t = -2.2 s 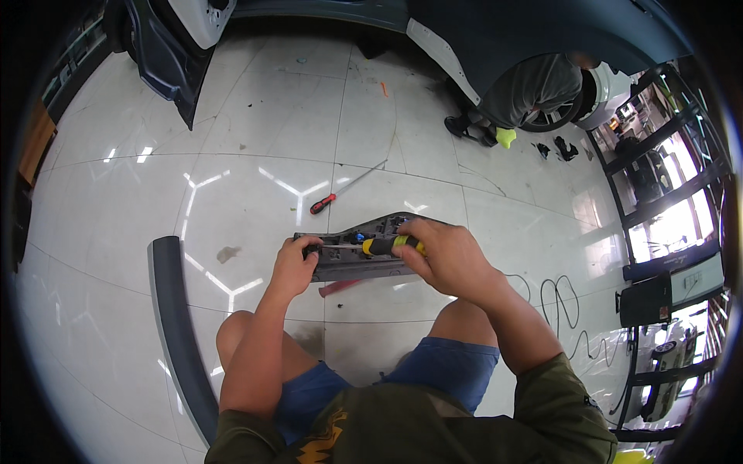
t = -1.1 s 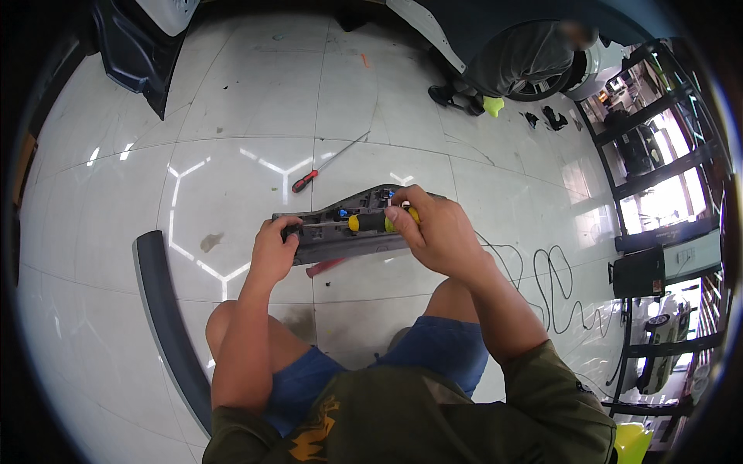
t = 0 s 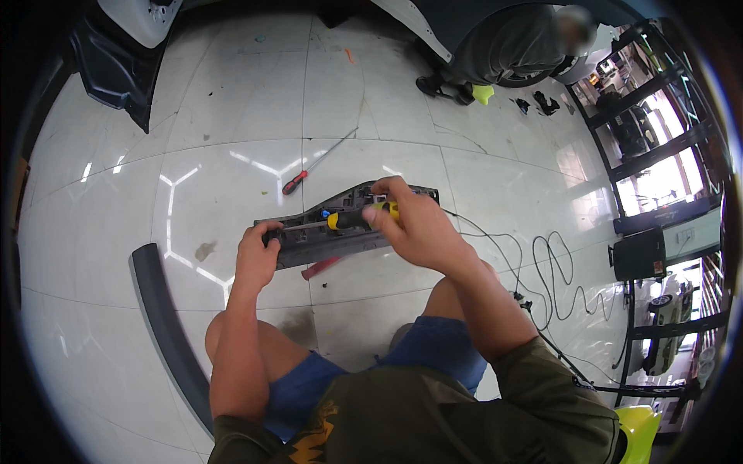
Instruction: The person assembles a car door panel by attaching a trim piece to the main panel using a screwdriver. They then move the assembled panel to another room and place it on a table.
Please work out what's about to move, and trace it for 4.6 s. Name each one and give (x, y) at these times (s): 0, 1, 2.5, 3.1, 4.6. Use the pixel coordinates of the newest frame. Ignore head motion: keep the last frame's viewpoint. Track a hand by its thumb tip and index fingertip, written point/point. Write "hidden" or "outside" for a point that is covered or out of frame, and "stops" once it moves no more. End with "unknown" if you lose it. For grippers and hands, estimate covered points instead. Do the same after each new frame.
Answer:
black door trim panel with clips: (340, 230) (337, 227) (319, 247) (318, 252) (306, 254)
yellow and black screwdriver: (345, 219) (423, 234) (358, 311) stops
left hand: (274, 240)/(278, 226) (274, 238)/(279, 219) (196, 283)/(185, 253) (180, 294)/(167, 265) (168, 277)/(165, 252)
right hand: (370, 214)/(380, 195) (448, 220)/(446, 222) (411, 221)/(410, 219) (397, 223)/(396, 220) (421, 233)/(416, 243)

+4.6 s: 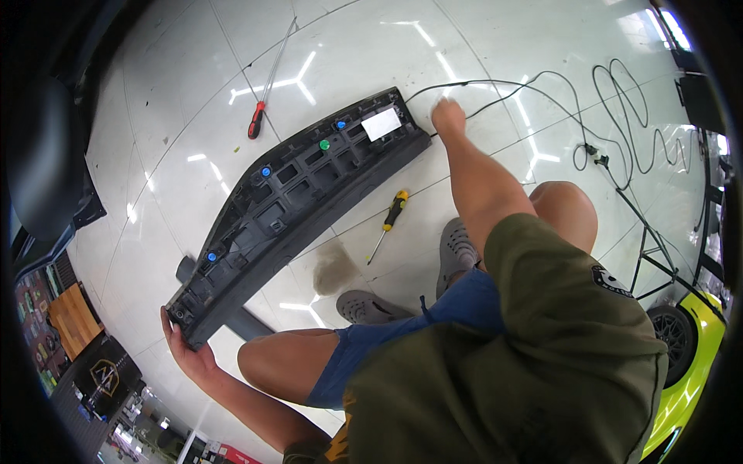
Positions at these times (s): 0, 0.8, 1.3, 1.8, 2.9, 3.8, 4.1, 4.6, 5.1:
black door trim panel with clips: (290, 203) (285, 176) (298, 179) (297, 176) (297, 175) (296, 175) (295, 174) (290, 175) (285, 178)
yellow and black screwdriver: (390, 222) (457, 82) (452, 85) (448, 87) (448, 79) (445, 76) (461, 83) (447, 179) (414, 205)
left hand: (176, 328)/(166, 306) (174, 283)/(172, 265) (174, 289)/(175, 271) (174, 289)/(173, 271) (173, 287)/(172, 269) (174, 289)/(173, 271) (175, 287)/(174, 270) (178, 291)/(176, 277) (183, 284)/(179, 268)
right hand: (434, 99)/(435, 111) (476, 70)/(472, 65) (474, 88)/(476, 78) (469, 90)/(471, 79) (466, 68)/(474, 64) (468, 60)/(473, 65) (497, 76)/(494, 84) (464, 199)/(457, 187) (433, 186)/(423, 181)

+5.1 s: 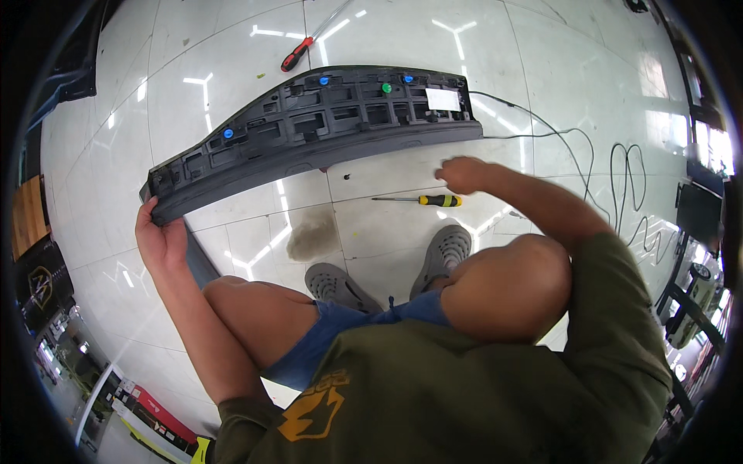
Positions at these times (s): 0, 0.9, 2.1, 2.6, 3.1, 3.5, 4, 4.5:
black door trim panel with clips: (313, 122) (327, 126) (332, 124) (330, 124) (325, 126) stops
yellow and black screwdriver: (427, 200) (427, 200) (427, 200) (427, 200) (427, 200) (481, 190) (529, 139) (528, 139)
right hand: (447, 188)/(438, 179) (486, 126)/(482, 118) (468, 119)/(468, 117) (463, 114)/(469, 119) (464, 170)/(470, 159) (493, 202)/(491, 186) (539, 154)/(540, 140) (539, 154)/(539, 140)

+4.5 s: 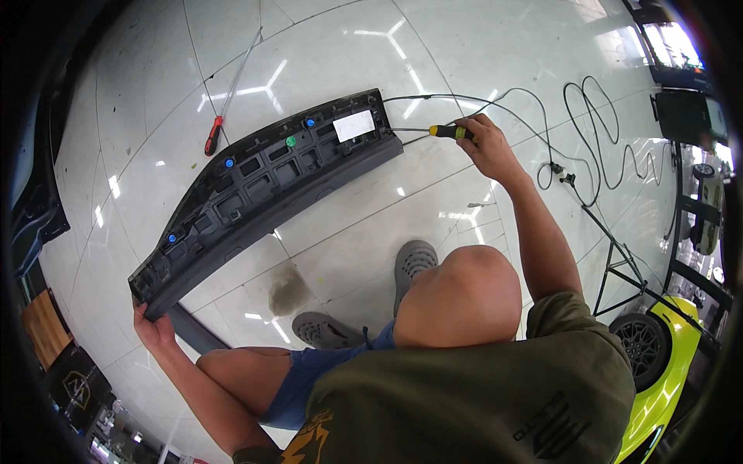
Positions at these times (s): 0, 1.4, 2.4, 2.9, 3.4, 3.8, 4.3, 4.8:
black door trim panel with clips: (258, 190) (258, 188) (258, 187) (257, 187) (257, 186) (243, 193) (235, 199) (228, 205)
yellow and black screwdriver: (439, 131) (430, 127) (429, 120) (428, 122) (442, 124) (431, 121) stops
left hand: (144, 305)/(138, 282) (146, 305)/(139, 281) (146, 304)/(138, 279) (147, 304)/(139, 279) (151, 302)/(142, 280) (154, 288)/(143, 267) (155, 283)/(145, 263) (156, 272)/(146, 255)
right hand: (463, 138)/(460, 123) (451, 130)/(457, 116) (449, 113)/(456, 101) (450, 113)/(458, 107) (453, 115)/(462, 98) (444, 109)/(452, 95) (446, 103)/(448, 97) (453, 104)/(456, 104)

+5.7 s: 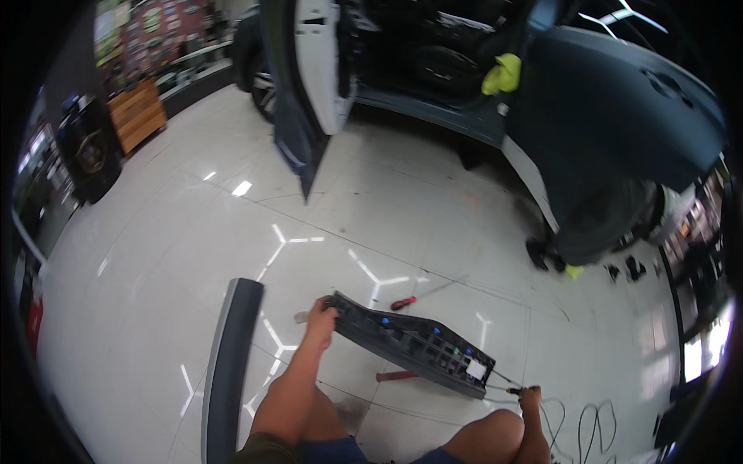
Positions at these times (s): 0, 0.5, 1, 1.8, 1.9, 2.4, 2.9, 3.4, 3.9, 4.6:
black door trim panel with clips: (410, 346) (414, 347) (401, 333) (419, 358) (431, 356) (591, 307) hidden hidden hidden hidden
yellow and black screwdriver: (513, 391) (521, 351) (454, 401) (523, 397) (534, 396) (587, 385) hidden hidden hidden hidden
grey and silver door trim panel: (229, 371) (229, 371) (229, 371) (229, 371) (229, 371) (229, 371) (229, 371) (269, 383) outside (454, 405)
left hand: (333, 314)/(329, 299) (344, 301)/(337, 297) (350, 310)/(345, 293) (232, 323)/(224, 316) (234, 333)/(227, 326) (250, 391)/(241, 382) outside outside unknown
right hand: (523, 388)/(528, 386) (523, 323)/(524, 315) (430, 367)/(437, 351) (441, 385)/(442, 367) (452, 384)/(454, 367) (589, 340)/(588, 326) unknown

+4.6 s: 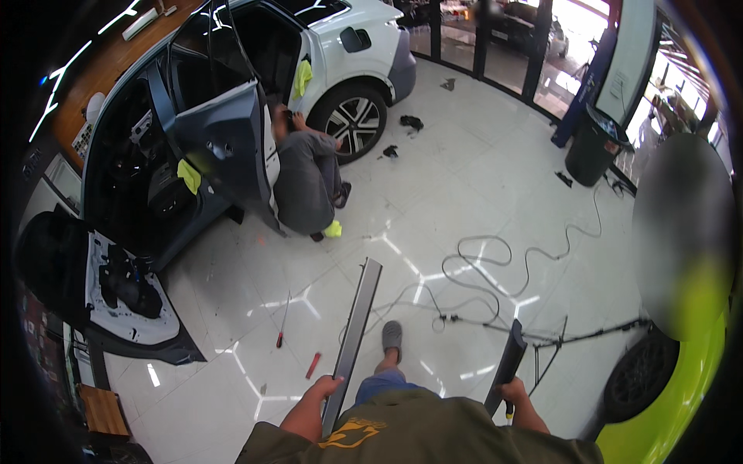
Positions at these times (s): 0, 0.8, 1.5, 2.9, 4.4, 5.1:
black door trim panel with clips: (506, 369) (501, 271) (488, 197) (589, 218) (672, 157) (660, 141)
yellow and black screwdriver: (510, 413) hidden hidden (572, 223) (672, 163) (664, 156)
grey and silver door trim panel: (348, 354) (376, 266) (381, 343) (475, 174) (634, 174) (616, 155)
left hand: (342, 378)/(333, 384) (382, 230)/(373, 242) (385, 325)/(378, 331) (503, 142)/(498, 144) (659, 148)/(655, 155) (659, 133)/(653, 132)
right hand: (497, 388)/(501, 385) (476, 194)/(476, 193) (495, 204)/(496, 203) (580, 214)/(583, 223) (678, 161)/(675, 161) (668, 148)/(664, 146)

